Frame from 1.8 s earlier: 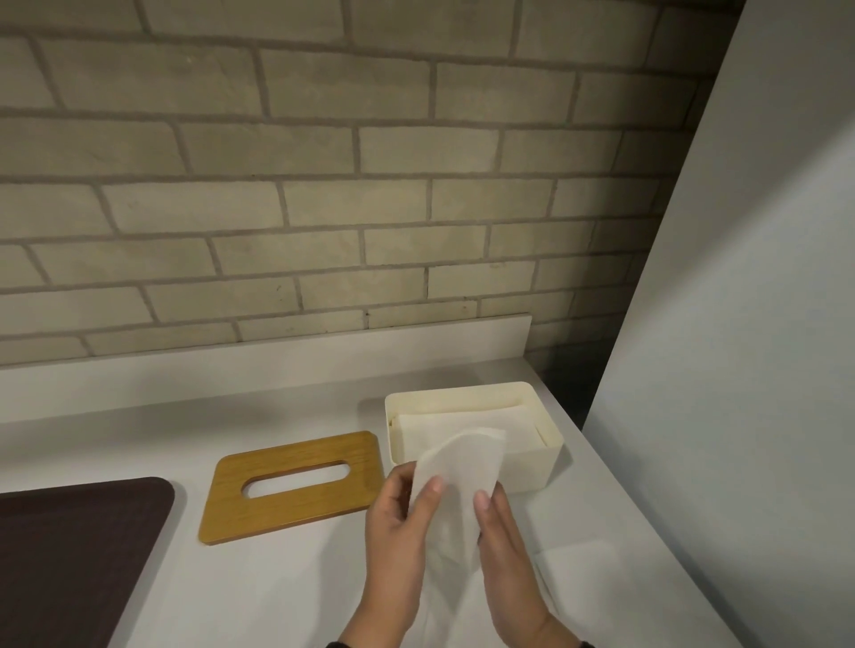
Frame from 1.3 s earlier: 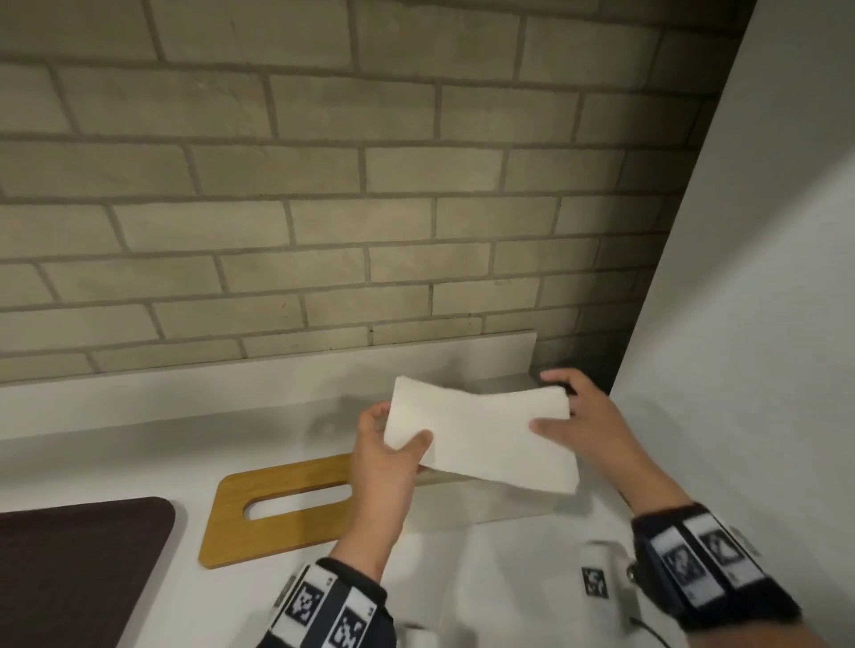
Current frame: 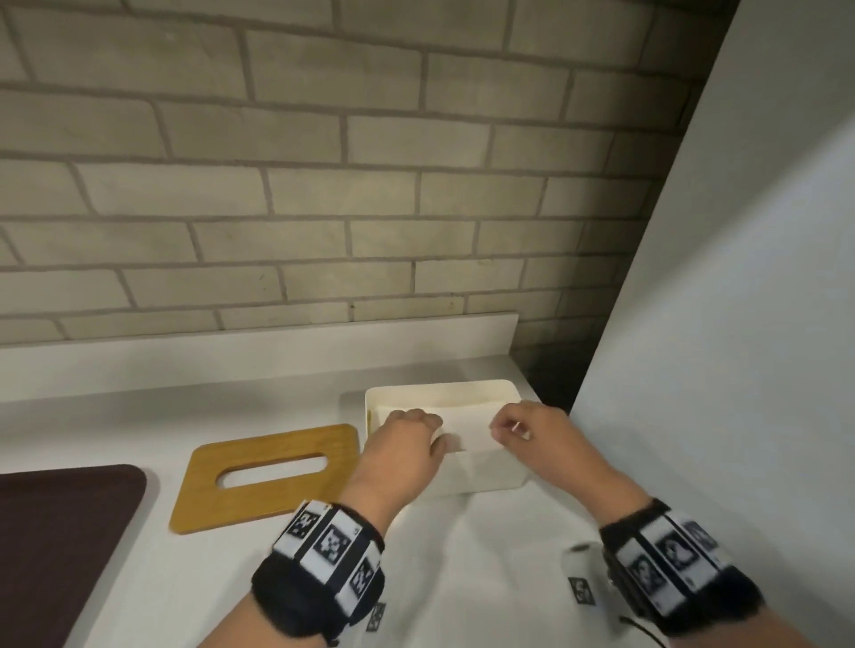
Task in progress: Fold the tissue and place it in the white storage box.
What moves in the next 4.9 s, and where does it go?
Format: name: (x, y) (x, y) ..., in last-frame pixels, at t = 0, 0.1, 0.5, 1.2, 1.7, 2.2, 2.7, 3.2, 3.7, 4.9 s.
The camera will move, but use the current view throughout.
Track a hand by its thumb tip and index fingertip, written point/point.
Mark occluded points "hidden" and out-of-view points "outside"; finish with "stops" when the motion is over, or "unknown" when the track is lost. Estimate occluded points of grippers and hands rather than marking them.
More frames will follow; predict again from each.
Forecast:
white tissue stack: (465, 426) (442, 444) (442, 444) (442, 444) (442, 444) (442, 444) (442, 444) (442, 444) (442, 444) hidden
white tissue stack: hidden hidden hidden (389, 591) (356, 590) (428, 609) (317, 556) (334, 551) (411, 547) (445, 463)
left hand: (448, 430)/(440, 425) (443, 459)/(443, 440) (410, 543)/(419, 509) (378, 536)/(400, 535) (342, 532)/(362, 533) (393, 526)/(423, 548) (299, 510)/(314, 501) (309, 507)/(319, 490) (391, 506)/(408, 495) (420, 436)/(421, 410)
right hand: (492, 425)/(487, 428) (525, 477)/(519, 472) (554, 571)/(532, 546) (474, 566)/(467, 524) (494, 640)/(469, 594) (417, 511)/(411, 500) (437, 587)/(439, 522) (441, 591)/(445, 581) (415, 471)/(437, 452) (467, 458)/(467, 431)

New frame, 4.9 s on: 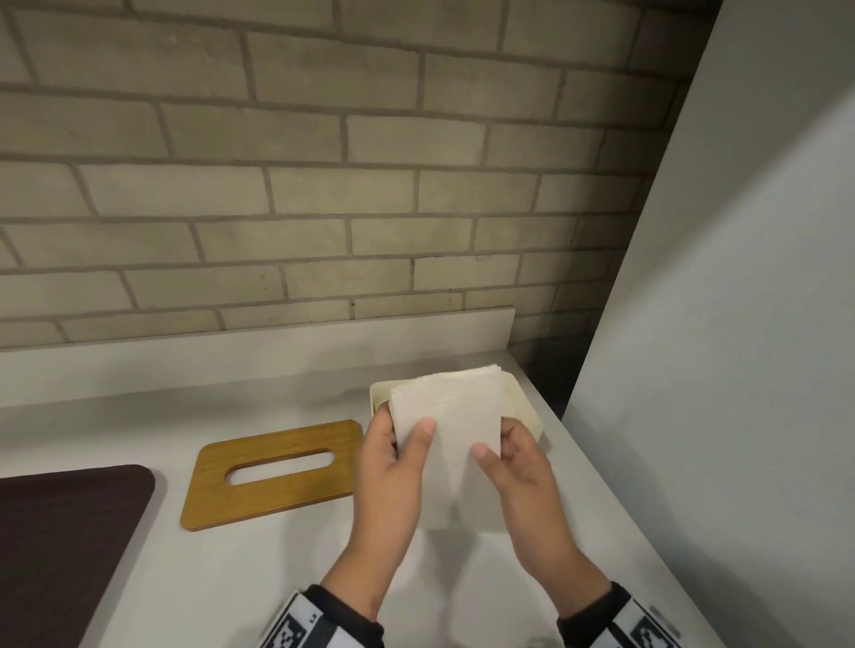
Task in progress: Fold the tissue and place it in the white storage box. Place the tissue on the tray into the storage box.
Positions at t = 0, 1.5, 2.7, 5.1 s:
white tissue stack: (454, 448) (452, 411) (456, 425) (321, 603)
white storage box: (514, 408) (514, 408) (458, 437) (401, 594)
left hand: (430, 423)/(430, 397) (385, 414)/(407, 368) (368, 439)/(378, 440) outside
right hand: (475, 443)/(474, 417) (494, 402)/(498, 369) (532, 414)/(532, 415) outside

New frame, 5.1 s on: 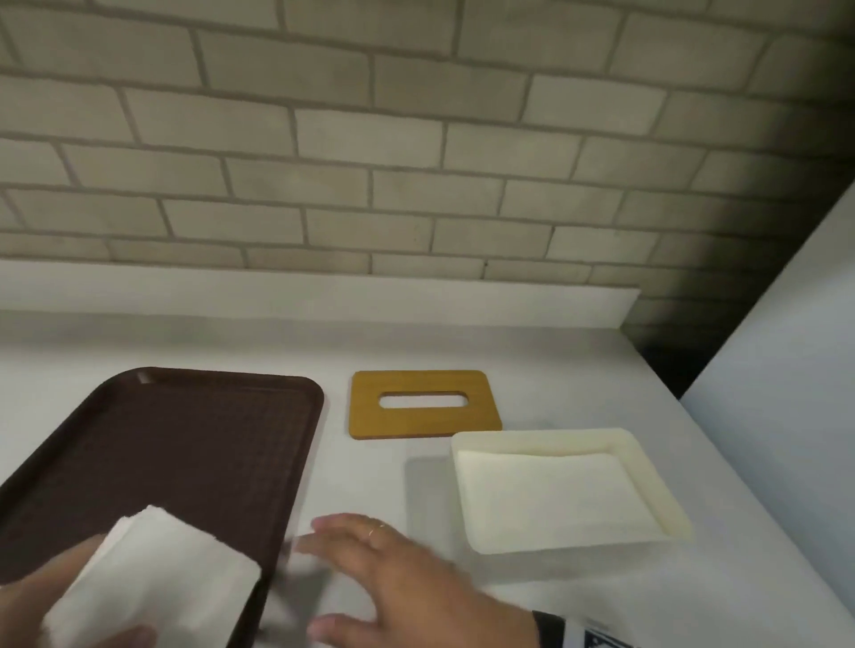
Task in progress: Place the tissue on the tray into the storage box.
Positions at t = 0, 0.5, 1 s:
white tissue stack: (158, 591) (587, 456) (577, 492)
left hand: (23, 520)/(47, 479) (548, 442)/(514, 410) (505, 468)/(475, 402)
right hand: (295, 627)/(277, 542) (717, 377)/(636, 396) (647, 470)/(637, 430)

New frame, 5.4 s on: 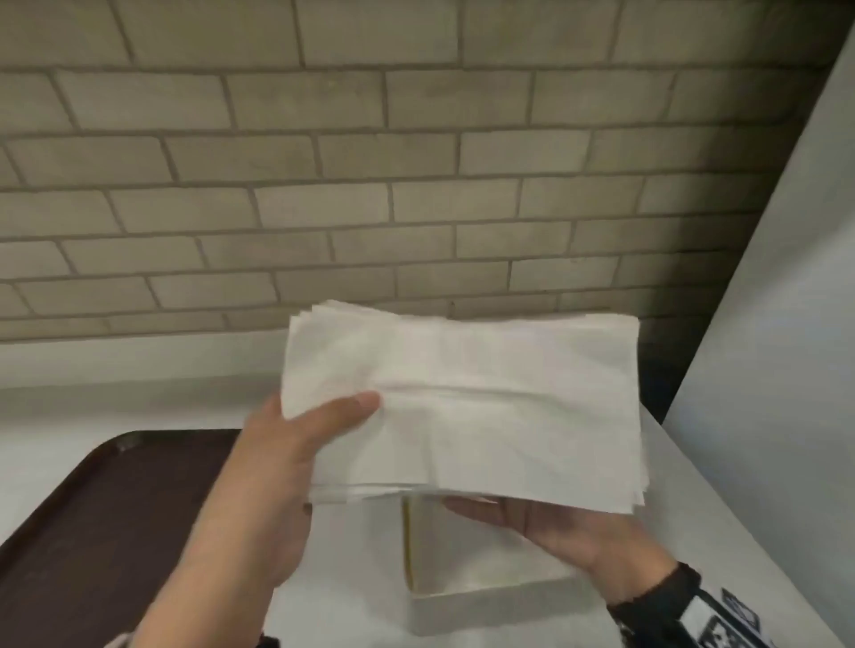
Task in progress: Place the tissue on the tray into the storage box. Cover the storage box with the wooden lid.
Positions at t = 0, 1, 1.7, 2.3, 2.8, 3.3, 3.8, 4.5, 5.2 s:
white tissue stack: (465, 405) (515, 525) (507, 535) (515, 524) stops
slotted wooden lid: hidden (403, 440) (403, 440) (403, 437) (399, 430) (486, 403) (533, 472) (517, 516) (517, 513)
left hand: (389, 432)/(382, 381) (431, 521)/(436, 437) (425, 557)/(439, 490) (377, 455)/(383, 430) (406, 467)/(398, 429) (502, 489)/(482, 447) (422, 459)/(418, 421) (435, 515)/(401, 477) (406, 479)/(416, 449)
right hand: (509, 443)/(477, 430) (554, 475)/(554, 403) (564, 561)/(517, 470) (539, 476)/(522, 451) (568, 517)/(565, 509) (577, 382)/(577, 358) (616, 449)/(596, 431) (588, 498)/(600, 462) (582, 465)/(568, 442)

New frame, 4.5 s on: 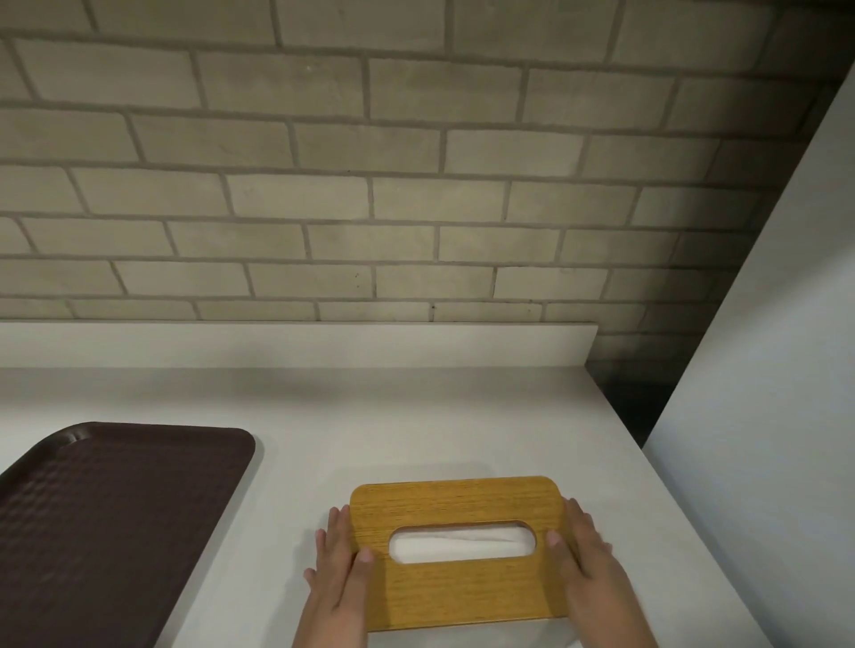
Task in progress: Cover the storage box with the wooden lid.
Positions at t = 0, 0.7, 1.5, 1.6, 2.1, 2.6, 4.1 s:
white tissue stack: (462, 545) (462, 545) (472, 531) (472, 531) (474, 529) (475, 533) (472, 506)
slotted wooden lid: (462, 550) (463, 547) (476, 533) stops
left hand: (374, 543)/(350, 494) (355, 497)/(370, 465) (451, 530)/(457, 540) (452, 533)/(455, 541) (460, 523)/(458, 515) (470, 545)/(474, 544) (442, 507)/(410, 503)
right hand: (547, 530)/(566, 490) (544, 493)/(533, 466) (496, 558)/(499, 556) (491, 544)/(488, 540) (490, 510)/(497, 534) (483, 516)/(480, 528) (502, 522)/(525, 507)

